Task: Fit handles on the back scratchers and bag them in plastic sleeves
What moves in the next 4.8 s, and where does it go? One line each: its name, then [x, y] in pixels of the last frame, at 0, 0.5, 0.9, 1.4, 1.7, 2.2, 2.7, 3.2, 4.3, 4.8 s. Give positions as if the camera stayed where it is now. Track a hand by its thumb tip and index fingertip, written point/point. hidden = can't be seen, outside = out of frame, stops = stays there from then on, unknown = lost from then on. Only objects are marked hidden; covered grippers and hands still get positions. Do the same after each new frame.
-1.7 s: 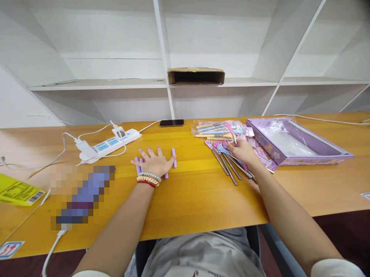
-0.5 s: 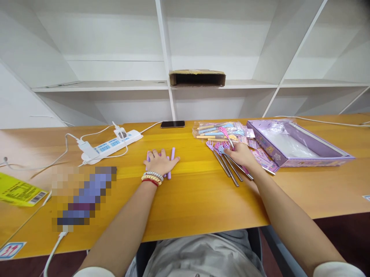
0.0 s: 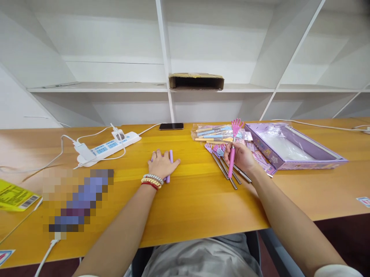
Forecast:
pink back scratcher: [233, 148] [216, 158] [208, 172] [209, 171] [209, 171] [209, 171] [209, 171] [209, 171] [212, 163] [215, 155]
clear plastic sleeve: hidden hidden hidden hidden hidden hidden hidden [192, 141] [185, 162] [193, 157]
left hand: [179, 159]/[169, 154] [194, 162]/[189, 156] [204, 177]/[198, 179] [200, 176]/[195, 179] [199, 177]/[195, 179] [199, 177]/[196, 178] [199, 177]/[195, 179] [200, 162]/[204, 160] [182, 148]/[181, 157] [188, 152]/[193, 158]
right hand: [232, 143]/[229, 151] [215, 153]/[210, 161] [202, 168]/[209, 175] [203, 166]/[208, 167] [241, 138]/[240, 142] unknown

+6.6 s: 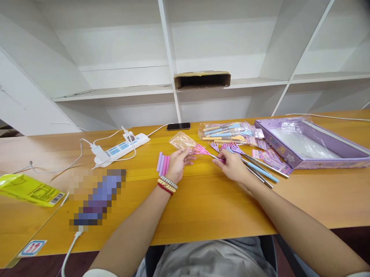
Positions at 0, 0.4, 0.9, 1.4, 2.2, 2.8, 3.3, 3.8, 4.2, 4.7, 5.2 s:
pink back scratcher: [213, 156] [212, 157] [212, 156] [210, 158] [205, 158] [191, 150] [191, 150] [193, 149] [197, 153] stops
clear plastic sleeve: [185, 144] [182, 146] [182, 147] [188, 149] [190, 152] [180, 147] [181, 146] [187, 149] [195, 155] stops
left hand: [191, 149]/[191, 152] [187, 147]/[188, 151] [192, 150]/[193, 153] [198, 155]/[200, 155] [193, 150]/[194, 152] [192, 150]/[193, 154] [190, 149]/[192, 152] [203, 157]/[204, 161] [207, 161]/[209, 164] [210, 163]/[211, 170] [207, 160]/[210, 169]
right hand: [215, 161]/[220, 161] [215, 162]/[220, 162] [214, 162]/[219, 163] [214, 163]/[219, 164] [212, 168]/[215, 164] [211, 164]/[213, 165] [215, 166]/[211, 159] [213, 167]/[214, 159] [214, 167]/[212, 166] [211, 169]/[212, 170] [211, 168]/[204, 166]

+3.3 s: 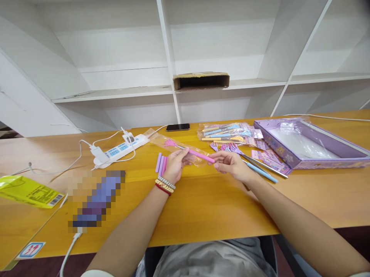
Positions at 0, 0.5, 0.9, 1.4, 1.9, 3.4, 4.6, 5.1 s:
pink back scratcher: [190, 151] [192, 150] [196, 154] [197, 156] [196, 156] [197, 155] stops
clear plastic sleeve: [180, 147] [186, 149] [194, 155] [195, 157] [194, 158] [194, 157] [196, 154] [195, 153]
left hand: [190, 150]/[191, 153] [202, 157]/[203, 162] [206, 161]/[208, 165] [209, 164]/[211, 171] [207, 160]/[210, 170] [207, 162]/[209, 167] [208, 166]/[208, 171] [206, 163]/[205, 169]
right hand: [214, 167]/[210, 160] [212, 167]/[213, 159] [213, 168]/[211, 167] [210, 170]/[211, 170] [210, 169]/[203, 167] [212, 169]/[208, 169] [208, 172]/[210, 172] [210, 178]/[206, 170]

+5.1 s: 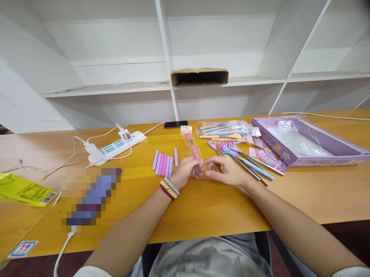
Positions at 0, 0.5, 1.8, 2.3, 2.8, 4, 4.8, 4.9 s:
clear plastic sleeve: [193, 151] [190, 145] [188, 145] [185, 145] [189, 146] [192, 146] [198, 153] [198, 154]
left hand: [203, 161]/[202, 166] [204, 163]/[204, 164] [205, 164]/[204, 168] [203, 162]/[204, 164] [208, 166]/[208, 171] [208, 170]/[207, 175] [208, 165]/[207, 176] [209, 165]/[206, 178]
right hand: [207, 176]/[204, 168] [208, 170]/[206, 171] [207, 172]/[207, 171] [208, 169]/[208, 171] [208, 161]/[208, 165] [205, 166]/[212, 180] [206, 167]/[208, 181] [206, 168]/[208, 181]

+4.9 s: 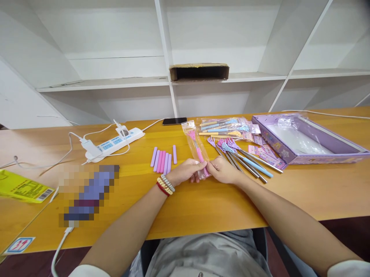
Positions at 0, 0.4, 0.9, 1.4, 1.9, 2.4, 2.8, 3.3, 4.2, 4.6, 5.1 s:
right hand: [205, 165]/[206, 178] [206, 161]/[216, 175] [207, 162]/[216, 175] [207, 159]/[214, 175] [207, 159]/[212, 175] [207, 163]/[211, 179] [206, 162]/[216, 175] [206, 163]/[210, 178] [205, 163]/[216, 177] [206, 164]/[218, 174] [207, 161]/[216, 173]

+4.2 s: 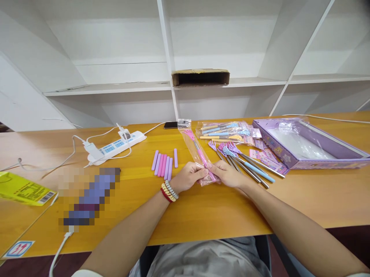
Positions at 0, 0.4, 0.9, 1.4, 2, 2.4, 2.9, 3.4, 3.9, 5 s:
left hand: [210, 172]/[200, 182] [210, 170]/[204, 180] [209, 169]/[204, 179] [210, 171]/[205, 181] [210, 171]/[206, 180] [209, 169]/[203, 178] [207, 164]/[202, 176] [203, 172]/[204, 171] [203, 172]/[205, 169] [203, 171]/[206, 165]
right hand: [207, 167]/[217, 181] [207, 168]/[220, 179] [208, 165]/[218, 178] [207, 169]/[218, 180] [207, 168]/[216, 181] [208, 165]/[213, 178] [207, 161]/[216, 169] [205, 168]/[210, 169] [210, 172]/[208, 172] [225, 157]/[223, 155]

